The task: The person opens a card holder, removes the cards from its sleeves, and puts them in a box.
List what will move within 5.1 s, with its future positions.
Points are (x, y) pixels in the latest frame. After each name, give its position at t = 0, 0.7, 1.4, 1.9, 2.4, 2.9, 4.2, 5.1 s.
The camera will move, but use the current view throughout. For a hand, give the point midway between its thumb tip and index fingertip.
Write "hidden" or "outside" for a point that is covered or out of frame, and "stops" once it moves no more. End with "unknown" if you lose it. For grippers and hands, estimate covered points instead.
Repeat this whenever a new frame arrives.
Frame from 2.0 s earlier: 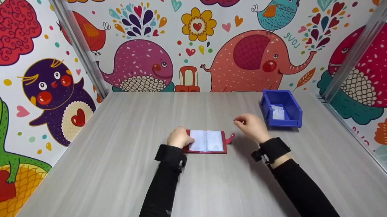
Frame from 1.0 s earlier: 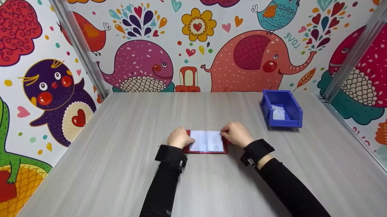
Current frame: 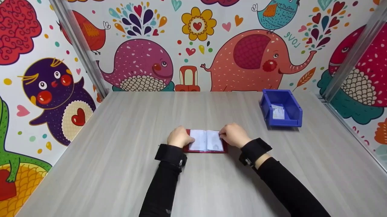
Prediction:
left hand: (189, 140) (189, 140) (189, 140) (189, 137) (200, 136) (210, 141) (208, 145) (206, 144)

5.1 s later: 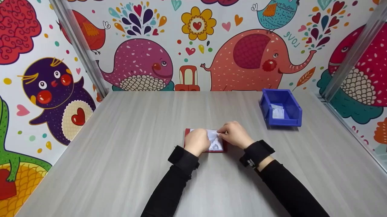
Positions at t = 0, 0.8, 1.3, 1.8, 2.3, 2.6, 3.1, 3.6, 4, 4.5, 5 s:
left hand: (206, 144) (190, 141) (188, 143) (187, 143) (188, 143) (188, 144) (187, 144) (187, 143) (189, 141) (196, 139) (200, 141)

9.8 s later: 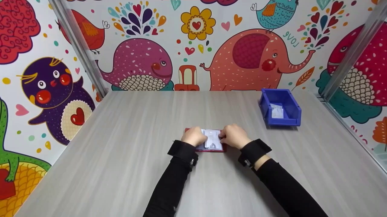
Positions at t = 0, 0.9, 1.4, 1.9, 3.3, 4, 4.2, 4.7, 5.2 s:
white card with gray emblem: (212, 139) (211, 139) (210, 139) (208, 138) (200, 134) (204, 128) (206, 126) (209, 128) (210, 129)
left hand: (203, 141) (202, 140) (201, 140) (198, 139) (192, 137) (196, 132) (199, 131) (201, 133) (202, 135)
right hand: (219, 142) (219, 142) (219, 142) (219, 142) (219, 142) (217, 133) stops

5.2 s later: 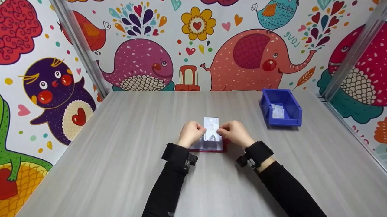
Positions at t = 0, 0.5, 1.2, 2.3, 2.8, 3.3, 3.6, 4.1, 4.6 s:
white card with gray emblem: (211, 129) (212, 129) (226, 124) (263, 112) (277, 105) (285, 103) (284, 103) (278, 112) (278, 112)
left hand: (202, 135) (204, 135) (193, 137) (190, 140) stops
right hand: (217, 134) (218, 134) (232, 128) (269, 116) (283, 110) (292, 108) (291, 108) (289, 109) (282, 107)

